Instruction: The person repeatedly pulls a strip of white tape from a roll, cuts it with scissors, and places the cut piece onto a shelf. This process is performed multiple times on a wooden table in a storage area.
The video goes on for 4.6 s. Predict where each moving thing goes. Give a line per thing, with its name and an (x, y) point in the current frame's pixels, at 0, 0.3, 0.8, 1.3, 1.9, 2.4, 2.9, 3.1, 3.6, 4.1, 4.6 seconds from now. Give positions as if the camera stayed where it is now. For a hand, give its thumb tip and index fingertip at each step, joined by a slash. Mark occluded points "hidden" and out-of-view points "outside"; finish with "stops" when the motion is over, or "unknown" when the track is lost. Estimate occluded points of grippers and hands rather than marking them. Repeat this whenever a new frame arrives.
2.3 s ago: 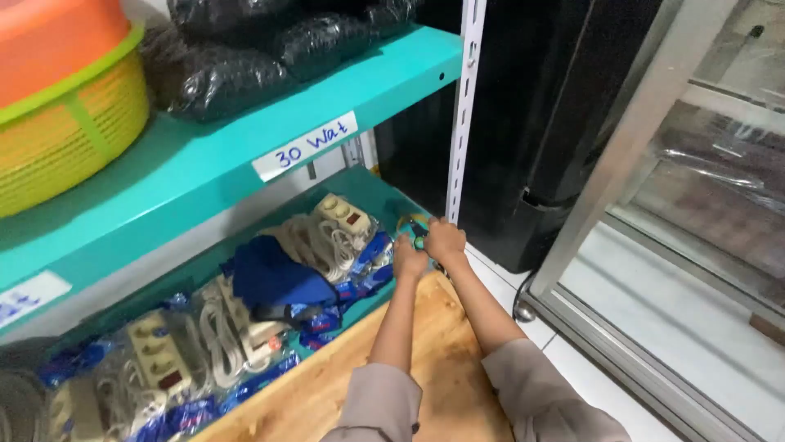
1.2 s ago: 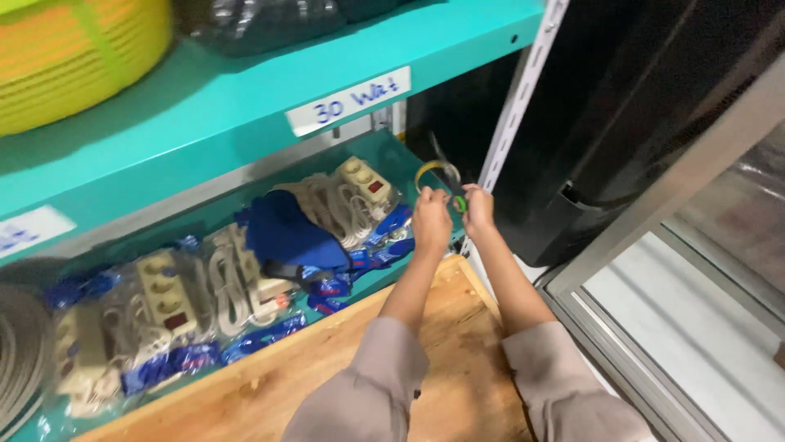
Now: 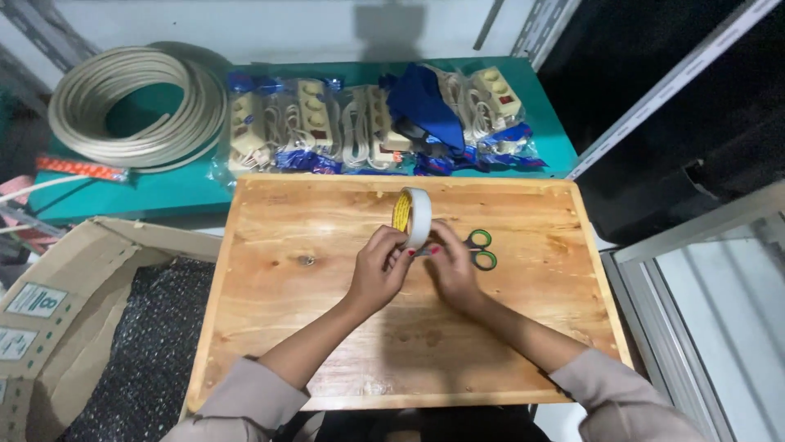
roll of white tape with yellow core: (412, 217) (430, 225) (401, 248) (411, 249) (405, 243) (406, 251) (405, 251) (394, 253) (393, 250) (398, 266) (398, 265)
left hand: (412, 248)/(411, 244) (414, 255)/(396, 219) (378, 257)/(389, 210) (413, 271)/(403, 220) (411, 261)/(386, 219) (410, 259)/(399, 228) (401, 248)/(398, 233) (382, 235)/(387, 230) (388, 230)/(385, 229) (396, 245)/(393, 249) (387, 242)/(394, 244)
right hand: (428, 244)/(414, 224) (431, 244)/(417, 241) (409, 286)/(395, 280) (412, 274)/(407, 289) (422, 257)/(431, 242) (405, 269)/(414, 264) (406, 273)/(417, 265) (416, 265)/(410, 250) (414, 244)/(409, 246) (415, 255)/(424, 260) (414, 262)/(408, 257)

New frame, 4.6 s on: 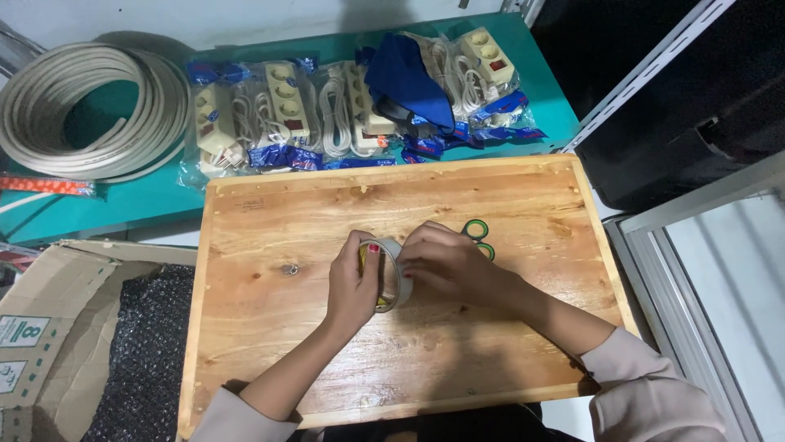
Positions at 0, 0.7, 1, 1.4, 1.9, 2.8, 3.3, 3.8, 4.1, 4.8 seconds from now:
roll of white tape with yellow core: (385, 274) (390, 281) (381, 278) (393, 291) (390, 288) (389, 288) (393, 295) (381, 289) (379, 289) (386, 297)
left hand: (372, 247)/(381, 247) (380, 251)/(386, 257) (359, 251)/(374, 251) (376, 265)/(391, 267) (375, 257)/(385, 261) (374, 257)/(386, 265) (384, 264)/(390, 272) (363, 259)/(377, 262) (359, 260)/(369, 261) (366, 274)/(376, 267)
right hand: (402, 270)/(395, 264) (411, 271)/(416, 268) (392, 319)/(387, 273) (398, 313)/(408, 293) (412, 278)/(394, 275) (409, 284)/(402, 269) (418, 279)/(405, 279) (410, 298)/(393, 278) (386, 332)/(395, 320) (398, 332)/(407, 304)

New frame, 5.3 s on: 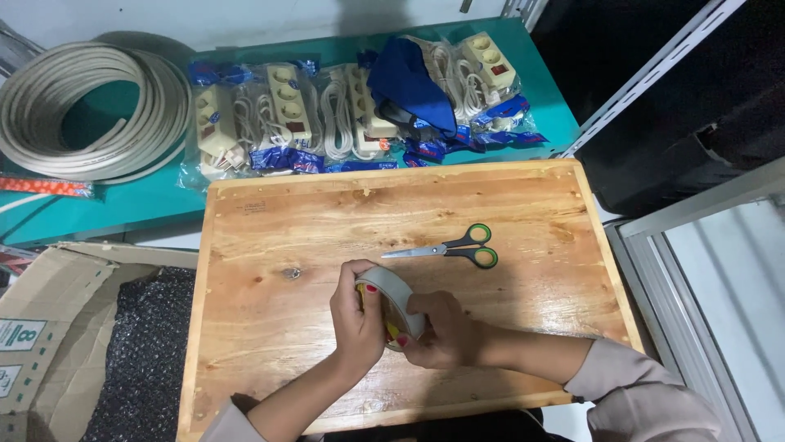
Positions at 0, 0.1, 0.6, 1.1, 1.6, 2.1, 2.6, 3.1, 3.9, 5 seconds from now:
roll of white tape with yellow core: (390, 306) (392, 307) (387, 306) (389, 311) (385, 312) (378, 304) (349, 283) (303, 254) (319, 255) (324, 265)
left hand: (370, 283)/(380, 275) (371, 285)/(382, 277) (365, 285)/(375, 274) (367, 293)/(378, 279) (360, 294)/(371, 278) (353, 289)/(362, 273) (321, 277)/(331, 250) (262, 247)/(281, 225) (296, 234)/(306, 227) (302, 232)/(319, 241)
right hand: (399, 339)/(415, 333) (396, 341)/(413, 329) (393, 342)/(418, 340) (395, 350)/(427, 341) (398, 354)/(418, 341) (385, 345)/(395, 333) (355, 311)/(368, 282) (307, 279)/(326, 256) (341, 240)/(346, 251) (348, 248)/(349, 248)

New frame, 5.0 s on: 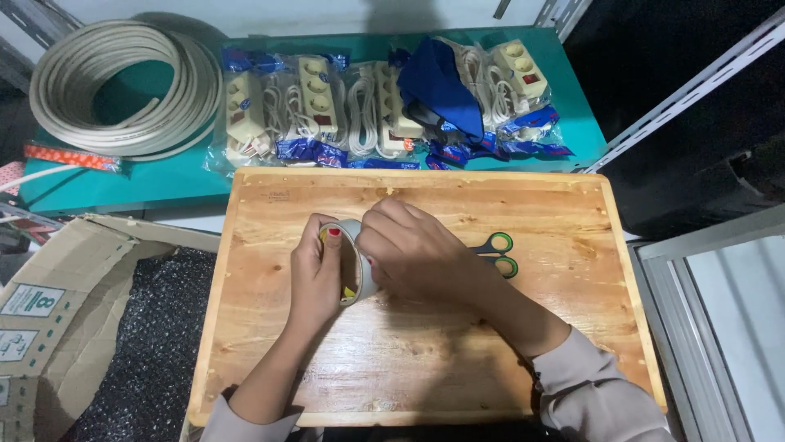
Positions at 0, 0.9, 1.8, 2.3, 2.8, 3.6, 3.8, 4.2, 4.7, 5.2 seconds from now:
roll of white tape with yellow core: (347, 260) (382, 268) (380, 266) (388, 290) (391, 287) (389, 292) (390, 296) (394, 290) (392, 293) (380, 294)
left hand: (326, 225)/(340, 235) (425, 317)/(393, 231) (391, 276)/(395, 240) (416, 304)/(414, 256) (415, 313)/(424, 255) (414, 310)/(419, 242) (412, 310)/(418, 236) (407, 294)/(416, 234) (394, 291)/(412, 235) (378, 286)/(402, 226)
right hand: (375, 246)/(376, 246) (401, 263)/(391, 254) (422, 264)/(416, 268) (429, 267)/(426, 283) (420, 260)/(410, 264) (403, 234)/(396, 215) (417, 222)/(411, 177) (491, 265)/(492, 242) (497, 270)/(487, 243) (517, 274)/(499, 254)

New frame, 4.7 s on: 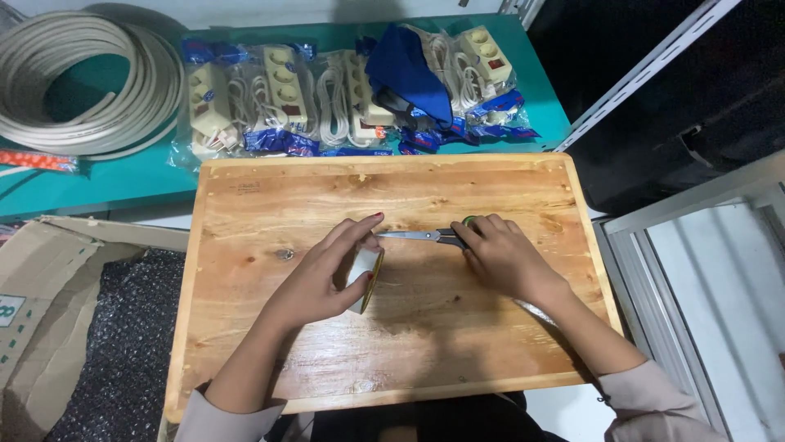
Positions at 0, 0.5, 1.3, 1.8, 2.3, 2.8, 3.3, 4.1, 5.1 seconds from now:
roll of white tape with yellow core: (364, 277) (353, 279) (360, 286) (356, 281) (355, 286) (354, 287) (352, 291) (350, 289) (361, 265)
black and green scissors: (439, 236) (452, 238) (452, 255) (434, 268) (428, 264) (428, 267) (470, 217) (476, 229) (476, 229)
left hand: (367, 276)/(382, 219) (351, 271)/(371, 211) (360, 278)/(380, 212) (353, 268)/(378, 208) (353, 276)/(369, 207) (355, 279)/(362, 200) (363, 271)/(371, 210) (370, 276)/(377, 229) (389, 299)/(376, 220)
right hand: (470, 252)/(460, 228) (488, 254)/(471, 236) (496, 291)/(469, 248) (480, 306)/(446, 260) (474, 283)/(441, 257) (471, 292)/(440, 259) (500, 253)/(498, 206) (378, 283)/(368, 276) (402, 231)/(391, 228)

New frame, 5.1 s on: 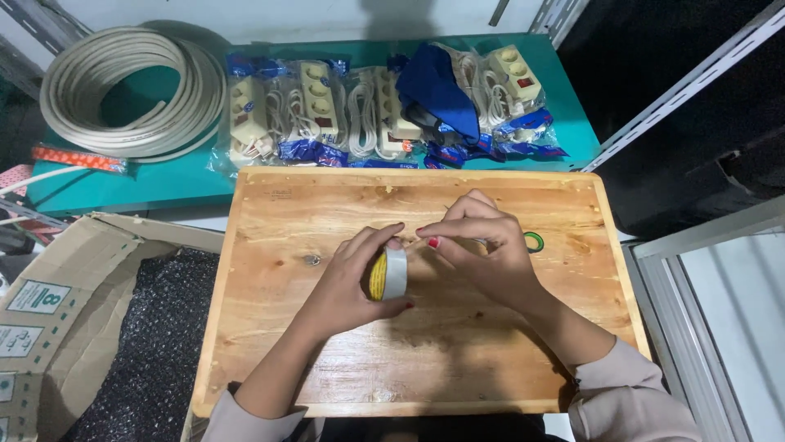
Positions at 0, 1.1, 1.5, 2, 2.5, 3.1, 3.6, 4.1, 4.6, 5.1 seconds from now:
roll of white tape with yellow core: (386, 273) (394, 329) (395, 330) (390, 314) (390, 313) (392, 310) (382, 301) (374, 300) (373, 309) (375, 321)
black and green scissors: (500, 244) (500, 244) (500, 244) (492, 241) (496, 252) (479, 284) (476, 284) (465, 267) (460, 273) (459, 283)
left hand: (412, 308)/(403, 229) (408, 350)/(414, 237) (411, 352)/(419, 237) (403, 333)/(396, 218) (403, 334)/(402, 221) (398, 301)/(411, 232) (371, 294)/(405, 231) (377, 278)/(394, 219) (384, 286)/(401, 223) (387, 296)/(411, 236)
right hand: (429, 242)/(419, 238) (410, 241)/(399, 239) (409, 234)/(401, 181) (518, 283)/(511, 250) (536, 265)/(517, 239) (524, 306)/(500, 284) (531, 308)/(495, 282) (517, 294)/(492, 264) (507, 293)/(479, 268) (508, 296)/(472, 281)

